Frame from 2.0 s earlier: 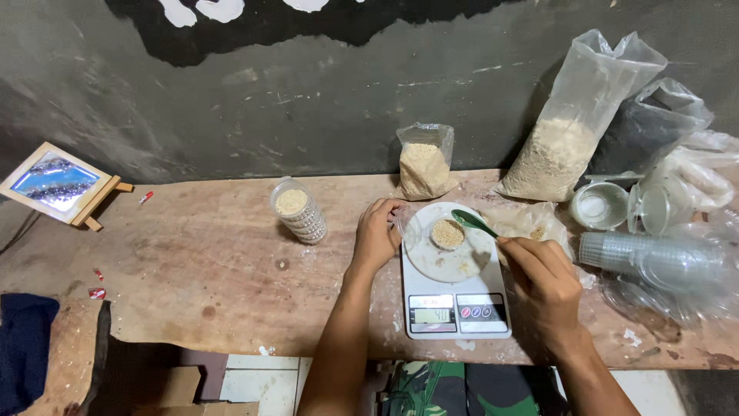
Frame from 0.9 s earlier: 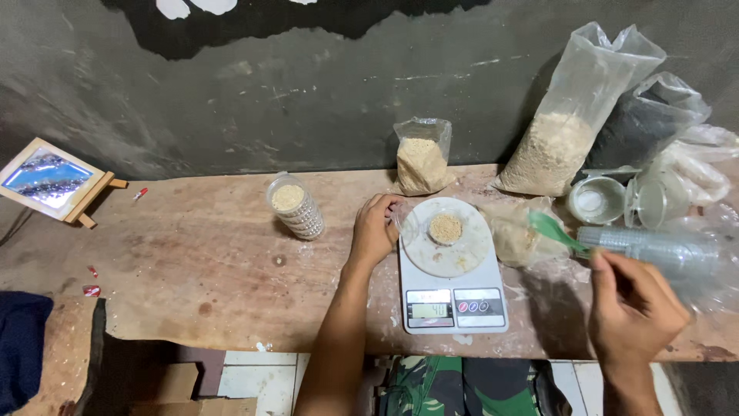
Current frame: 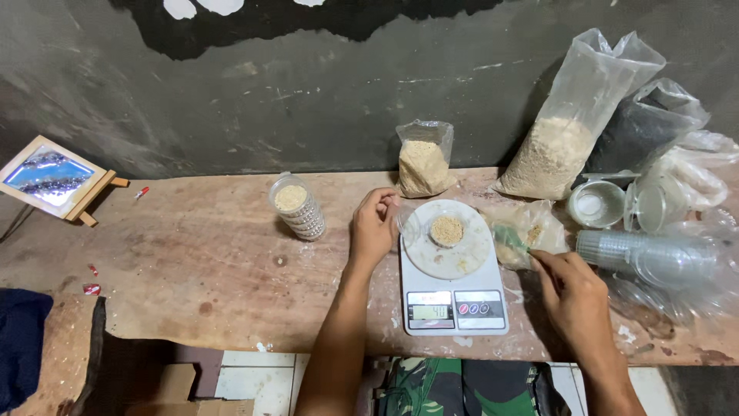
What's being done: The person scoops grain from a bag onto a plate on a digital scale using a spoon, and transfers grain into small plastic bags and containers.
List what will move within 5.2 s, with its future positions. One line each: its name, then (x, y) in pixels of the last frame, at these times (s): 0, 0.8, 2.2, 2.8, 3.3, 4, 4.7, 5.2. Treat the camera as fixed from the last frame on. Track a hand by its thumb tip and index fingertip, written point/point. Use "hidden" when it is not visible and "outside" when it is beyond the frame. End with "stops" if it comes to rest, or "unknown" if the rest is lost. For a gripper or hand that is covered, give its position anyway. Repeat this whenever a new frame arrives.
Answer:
small lidded plastic cup of grain: (446, 231) (445, 231) (425, 226) (427, 230) (434, 221) (435, 226) (436, 225) (441, 221)
left hand: (390, 204)/(397, 195) (404, 215)/(414, 193) (422, 215)/(432, 201) (427, 221)/(434, 205) (421, 206)/(427, 200) (424, 207)/(433, 205) (428, 206)/(436, 203) (440, 217)/(441, 198)
right hand: (535, 267)/(534, 253) (449, 257)/(447, 203) (422, 246)/(441, 208) (436, 211)/(428, 199) (447, 205)/(443, 200) (447, 216)/(447, 211) (450, 218)/(450, 208) (458, 214)/(458, 204)

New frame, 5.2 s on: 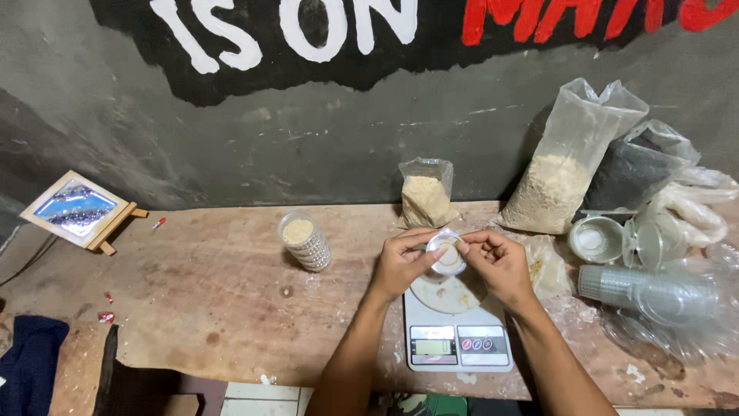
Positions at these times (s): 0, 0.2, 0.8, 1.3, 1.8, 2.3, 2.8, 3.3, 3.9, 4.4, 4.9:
left hand: (444, 251)/(444, 232) (450, 256)/(443, 222) (455, 269)/(445, 218) (452, 264)/(445, 226) (441, 247)/(442, 223) (439, 247)/(442, 229) (450, 265)/(445, 229) (445, 257)/(442, 227) (438, 248)/(437, 239) (441, 251)/(442, 250) (439, 259)/(439, 242)

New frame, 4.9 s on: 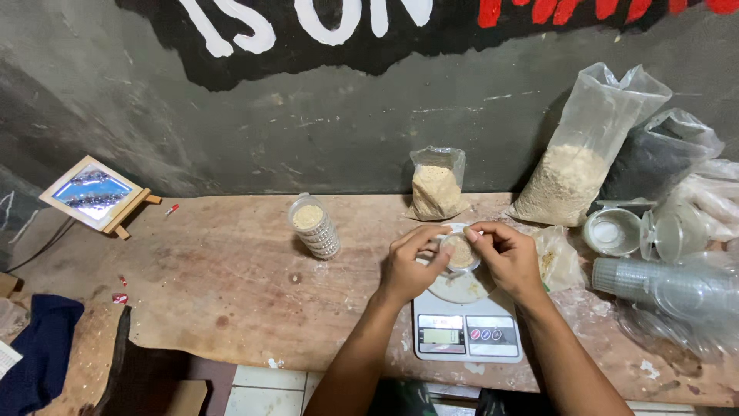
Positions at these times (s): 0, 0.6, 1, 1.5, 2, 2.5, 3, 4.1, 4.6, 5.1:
small lidded plastic cup of grain: (458, 252) (455, 241) (416, 228) (301, 205) stops
left hand: (449, 247)/(449, 230) (463, 257)/(452, 220) (430, 241)/(409, 216) (319, 210)/(293, 194) (317, 211)/(292, 198) (324, 217)/(286, 194) (324, 217)/(284, 193) (363, 241)/(334, 230) (432, 236)/(421, 249) (422, 233)/(409, 255)
right hand: (469, 233)/(468, 229) (465, 234)/(465, 219) (473, 241)/(476, 222) (480, 246)/(484, 229) (477, 241)/(482, 227) (478, 244)/(481, 227) (475, 243)/(479, 227) (472, 243)/(473, 229) (450, 251)/(452, 251) (462, 249)/(460, 244)

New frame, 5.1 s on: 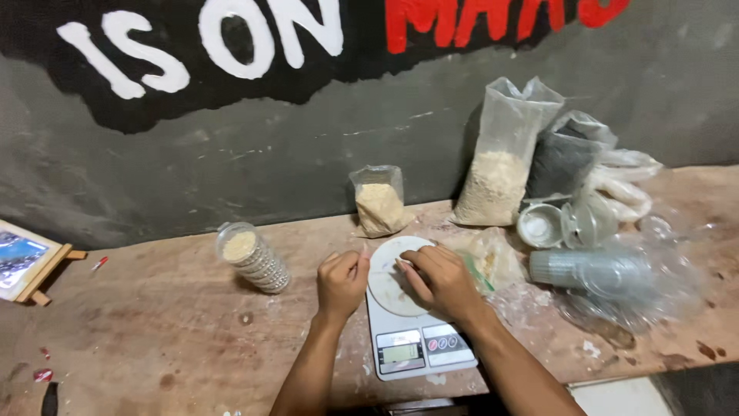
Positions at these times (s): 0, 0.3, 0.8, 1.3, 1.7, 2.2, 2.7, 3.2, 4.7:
short stack of clear hinged-lid cups: (546, 225) (546, 225) (546, 225) (546, 225) (534, 227) (530, 227) (532, 231) (525, 223) (436, 240)
left hand: (366, 253)/(356, 276) (361, 251)/(355, 275) (358, 254)/(354, 277) (358, 255)/(353, 279) (361, 257)/(348, 283) (361, 257)/(349, 282) (362, 257)/(348, 283) (363, 257)/(352, 283) (441, 276)/(415, 215)
right hand: (401, 264)/(400, 259) (403, 262)/(402, 257) (416, 256)/(412, 250) (483, 250)/(485, 242) (529, 256)/(522, 245) (520, 249)/(515, 245) (529, 257)/(518, 236) (535, 263)/(518, 227) (451, 267)/(441, 257)

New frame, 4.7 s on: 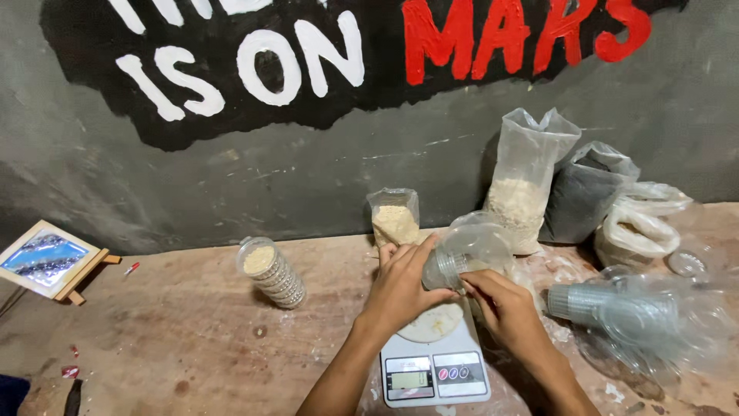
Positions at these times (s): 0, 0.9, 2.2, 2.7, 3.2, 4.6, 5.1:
short stack of clear hinged-lid cups: (455, 261) (456, 264) (450, 237) stops
empty clear hinged-lid cup: hidden hidden (491, 263) (463, 263) (413, 280) (420, 293) (417, 296)
crumpled, nearly empty plastic grain bag: (506, 284) (506, 284) (506, 284) (506, 284) (506, 284) (506, 284) (489, 285)
left hand: (459, 298)/(434, 235) (447, 298)/(442, 237) (459, 257)/(424, 209) (450, 288)/(434, 232) (437, 295)/(433, 237) (407, 299)/(397, 240) (405, 304)/(399, 246)
right hand: (469, 289)/(460, 279) (457, 296)/(464, 294) (489, 289)/(492, 282) (470, 294)/(466, 283) (440, 309)/(438, 295) (484, 318)/(497, 294) (504, 304)/(504, 301)

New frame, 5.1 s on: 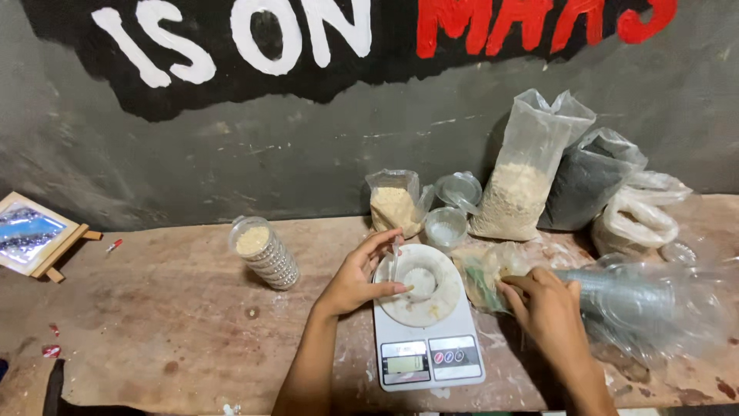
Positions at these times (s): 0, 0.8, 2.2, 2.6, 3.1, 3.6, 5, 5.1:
crumpled, nearly empty plastic grain bag: (497, 274) (483, 275) (496, 273) (526, 281) (522, 274) (517, 261) (530, 270) (527, 273)
left hand: (404, 290)/(400, 231) (405, 285)/(399, 227) (417, 312)/(403, 289) (495, 314)/(501, 276) (472, 269)/(476, 266) (478, 257)/(472, 254) (515, 293)/(500, 265) (509, 297)/(496, 261)
right hand: (501, 290)/(501, 287) (481, 295)/(488, 306) (511, 282)/(511, 277) (516, 255)/(516, 239) (516, 293)/(531, 276) (523, 252)/(537, 256) (523, 301)/(532, 295) (520, 308)/(526, 297)

